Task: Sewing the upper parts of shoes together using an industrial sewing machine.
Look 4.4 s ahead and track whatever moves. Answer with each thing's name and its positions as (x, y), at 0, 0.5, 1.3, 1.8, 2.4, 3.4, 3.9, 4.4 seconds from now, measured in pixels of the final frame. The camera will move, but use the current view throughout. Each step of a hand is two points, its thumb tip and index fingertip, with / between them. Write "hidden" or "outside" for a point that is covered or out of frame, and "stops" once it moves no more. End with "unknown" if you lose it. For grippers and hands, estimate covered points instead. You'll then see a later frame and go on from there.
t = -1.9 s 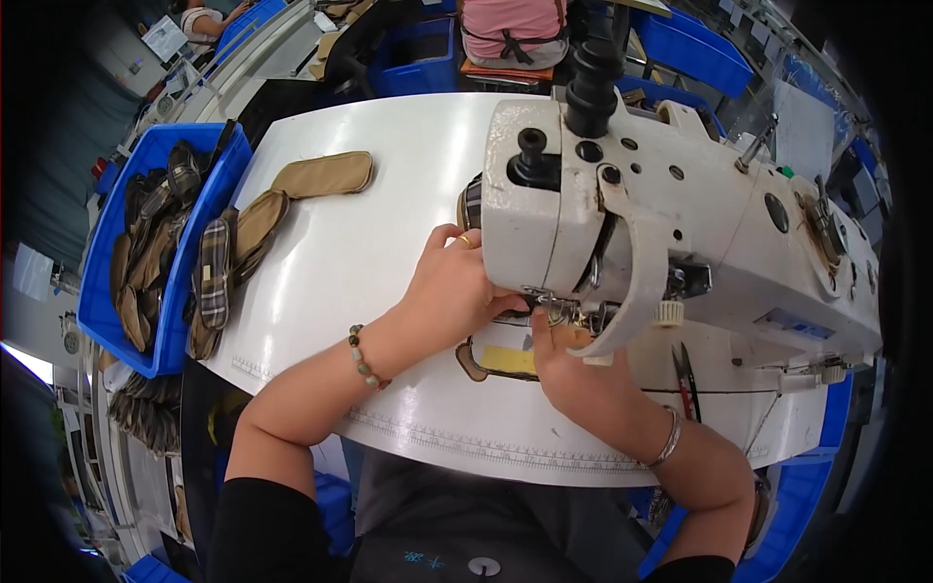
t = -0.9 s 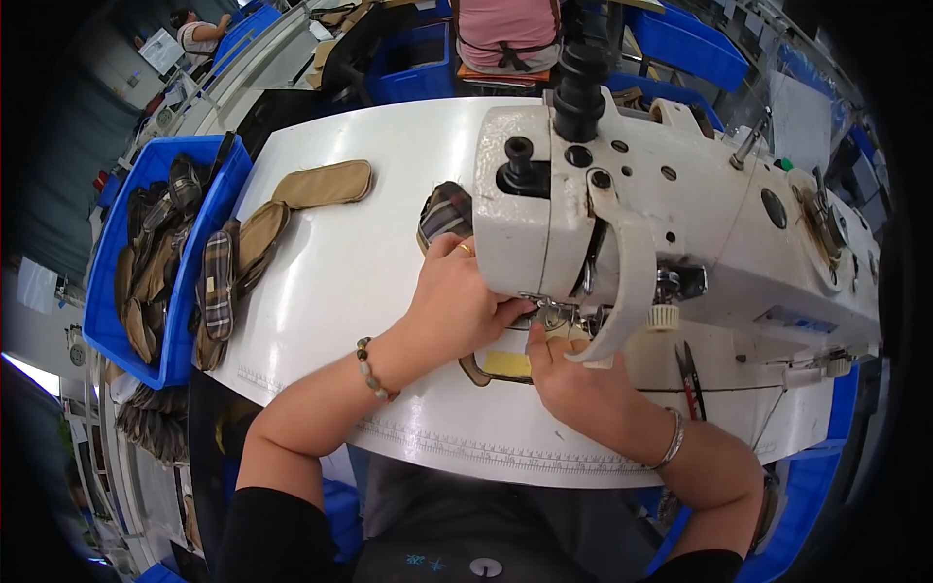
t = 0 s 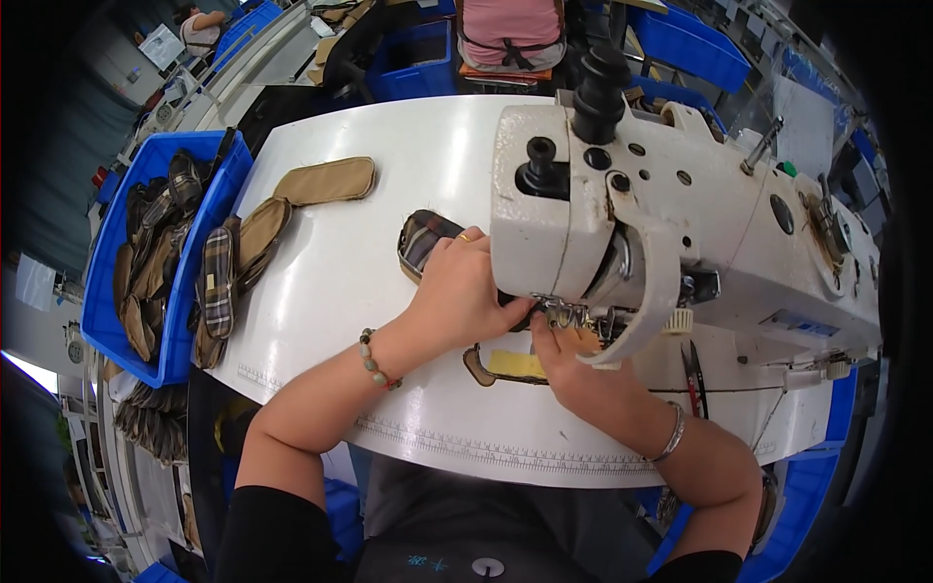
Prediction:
plaid shoe upper with tan panel: (445, 251) (436, 298) (437, 294) (437, 289) (439, 291) (452, 313) (447, 331) (446, 324)
left hand: (525, 301)/(529, 274) (522, 299)/(510, 280) (506, 336)/(521, 319) (498, 336)/(524, 315) (505, 339)/(530, 316) (499, 305)/(518, 294) (513, 337)/(528, 324) (503, 336)/(527, 323)
right hand: (557, 351)/(541, 314) (553, 359)/(541, 334) (548, 364)/(538, 336) (531, 357)/(528, 351) (549, 358)/(538, 332) (540, 377)/(526, 359) (545, 354)/(541, 345) (537, 386)/(522, 364)

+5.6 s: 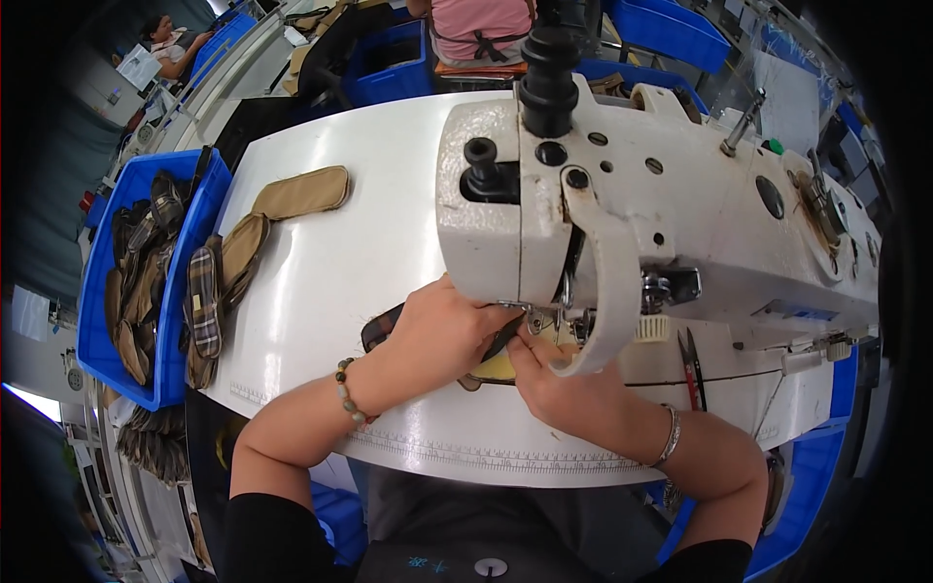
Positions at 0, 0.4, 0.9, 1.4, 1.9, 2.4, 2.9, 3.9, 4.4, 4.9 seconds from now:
plaid shoe upper with tan panel: (440, 338) (448, 345) (461, 365) (459, 381) (458, 381) (466, 387) (475, 390) (482, 374) (482, 379) (490, 372)
left hand: (491, 336)/(511, 313) (494, 335)/(508, 318) (493, 332)/(504, 320) (495, 335)/(507, 320) (489, 332)/(498, 317) (483, 345)/(510, 322) (485, 347)/(514, 325) (491, 369)/(491, 362) (486, 361)/(505, 341) (488, 383)/(512, 361)
right hand: (534, 370)/(527, 353) (534, 370)/(518, 348) (537, 370)/(524, 350) (534, 360)/(523, 344) (529, 371)/(513, 350) (530, 383)/(525, 369) (532, 385)/(521, 361) (517, 437)/(519, 411) (531, 383)/(528, 374) (519, 399)/(522, 397)

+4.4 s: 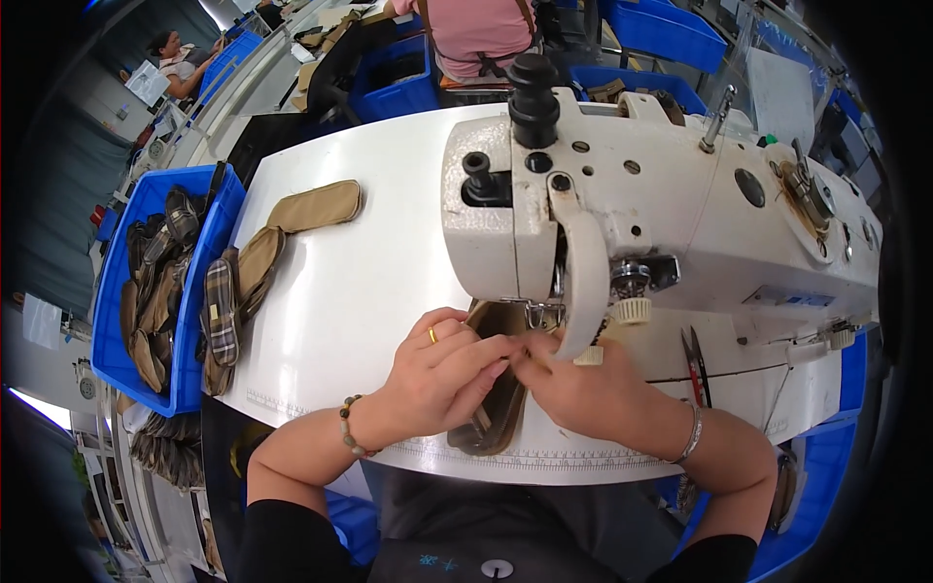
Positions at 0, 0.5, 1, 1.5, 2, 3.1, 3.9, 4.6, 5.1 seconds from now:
plaid shoe upper with tan panel: (493, 379) (501, 372) (497, 370) (500, 369) (500, 354) (495, 333) (500, 325) (483, 287) hidden
left hand: (496, 361)/(514, 340) (499, 383)/(521, 361) (487, 387)/(508, 367) (495, 410)/(518, 392) (507, 390)/(522, 372) (494, 386)/(502, 374) (508, 392)/(521, 383) (507, 342)/(520, 332) (497, 353)/(520, 337)
right hand: (540, 383)/(537, 374) (528, 397)/(531, 395) (527, 438)/(536, 420) (528, 453)/(534, 429) (537, 426)/(544, 417) (544, 403)/(541, 384) (538, 426)/(534, 408) (545, 380)/(535, 355) (538, 390)/(527, 363)

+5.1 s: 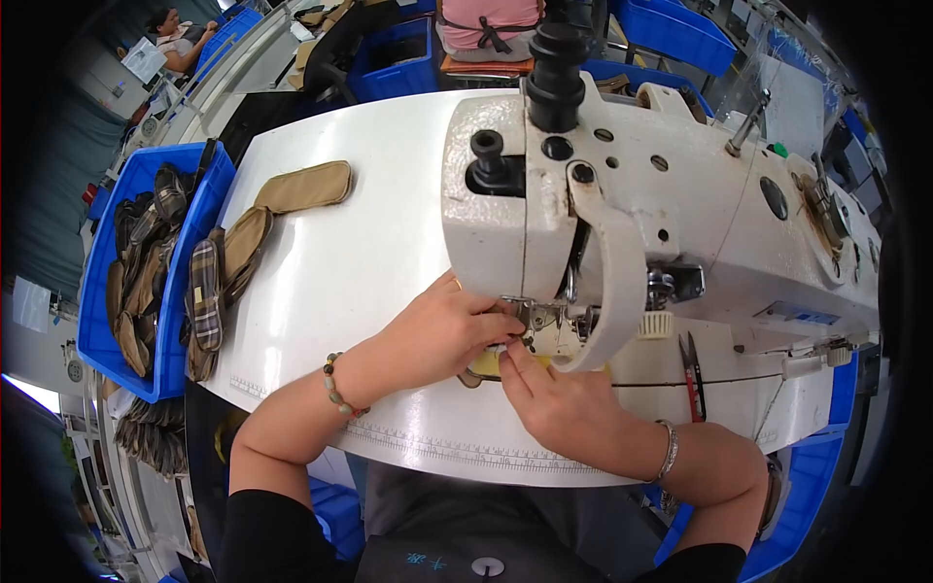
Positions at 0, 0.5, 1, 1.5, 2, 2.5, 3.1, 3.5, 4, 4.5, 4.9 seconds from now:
plaid shoe upper with tan panel: hidden hidden hidden (498, 320) (463, 237) (479, 237) (479, 238) (474, 234) (471, 235) (467, 235) (455, 243)
left hand: (487, 348)/(512, 332) (490, 356)/(515, 334) (497, 331)/(514, 314) (486, 325)/(502, 307) (499, 313)/(509, 299) (477, 311)/(492, 304) (485, 309)/(499, 307) (493, 308)/(499, 302) (494, 309)/(501, 301) (489, 318)/(513, 310) (492, 326)/(516, 308)
right hand: (528, 388)/(518, 360) (526, 388)/(517, 363) (528, 375)/(516, 341) (528, 369)/(515, 336) (547, 338)/(528, 313) (546, 334)/(524, 310) (548, 337)/(530, 308) (542, 327)/(530, 306) (542, 324)/(531, 309) (555, 352)/(529, 315) (554, 351)/(536, 323)

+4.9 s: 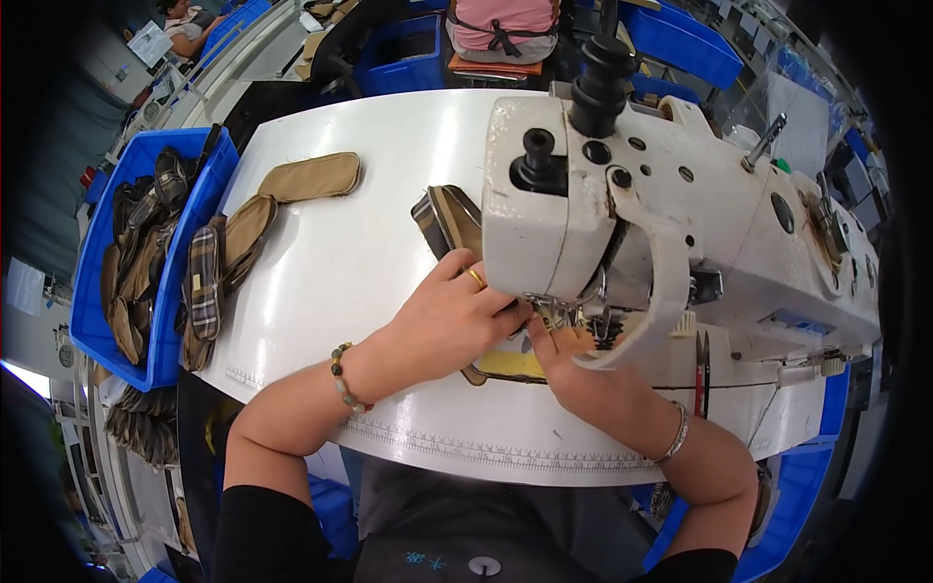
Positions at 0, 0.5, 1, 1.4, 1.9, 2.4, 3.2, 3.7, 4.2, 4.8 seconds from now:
plaid shoe upper with tan panel: (464, 240) (452, 252) (440, 269) (440, 268) (435, 279) (417, 271) (501, 411) (781, 523) hidden hidden
tan oval fabric panel: (309, 176) (309, 176) (309, 176) (309, 176) (309, 176) (309, 176) (309, 176) (309, 176) (309, 176) (359, 211)
left hand: (498, 324)/(522, 308) (499, 329)/(521, 307) (500, 335)/(513, 318) (492, 335)/(513, 312) (490, 343)/(513, 318) (485, 324)/(501, 306) (508, 472)/(531, 473) (397, 368)/(403, 346) (337, 215)/(335, 212) (392, 215)/(379, 216)
right hand: (558, 352)/(541, 323) (558, 341)/(541, 317) (543, 343)/(536, 329) (545, 351)/(541, 346) (544, 377)/(533, 347) (535, 383)/(522, 348) (547, 438)/(552, 391) unknown

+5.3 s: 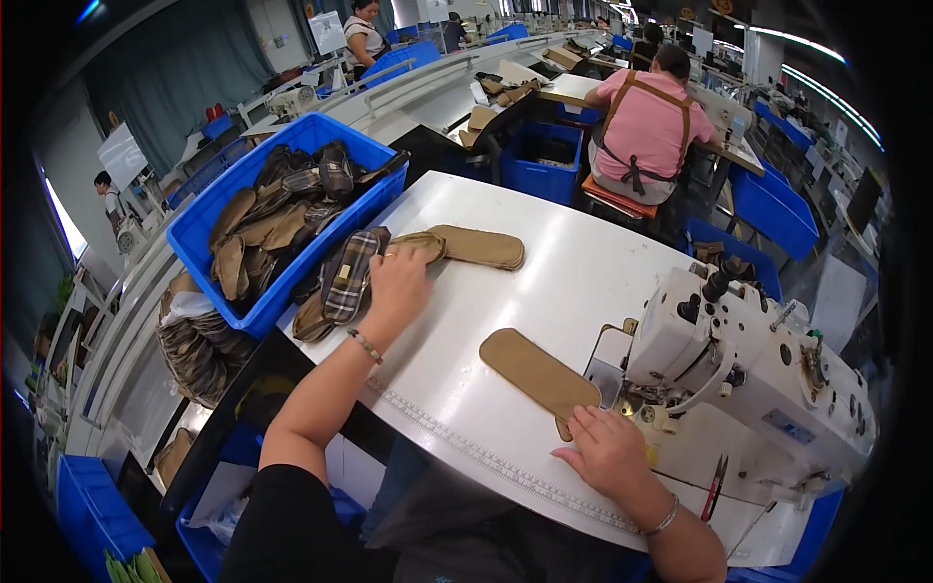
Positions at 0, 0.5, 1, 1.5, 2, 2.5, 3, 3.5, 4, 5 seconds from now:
tan oval fabric panel: (541, 375) (543, 370) (540, 375) (540, 375) (540, 375) (540, 375) (540, 375) (540, 375) (540, 375) (515, 372)
plaid shoe upper with tan lining: (408, 254) (424, 227) (536, 479) (533, 462) (524, 474) (521, 484) (516, 478) (533, 487) (526, 481) (549, 411)
left hand: (435, 279)/(430, 262) (396, 212)/(406, 218) (539, 430)/(526, 447) (534, 475)/(511, 455) (520, 433)/(536, 448) (533, 477)/(548, 470) (515, 437)/(527, 449) (547, 473)/(539, 478) (518, 457)/(519, 461) (591, 400)/(590, 396)
right hand: (556, 457)/(576, 423) (557, 451)/(572, 417) (545, 506)/(543, 479) (539, 480)/(537, 460) (574, 450)/(566, 463) (561, 451)/(553, 470) (548, 474)/(551, 485) (529, 507)/(530, 508) (533, 483)/(532, 488) (574, 461)/(572, 444)

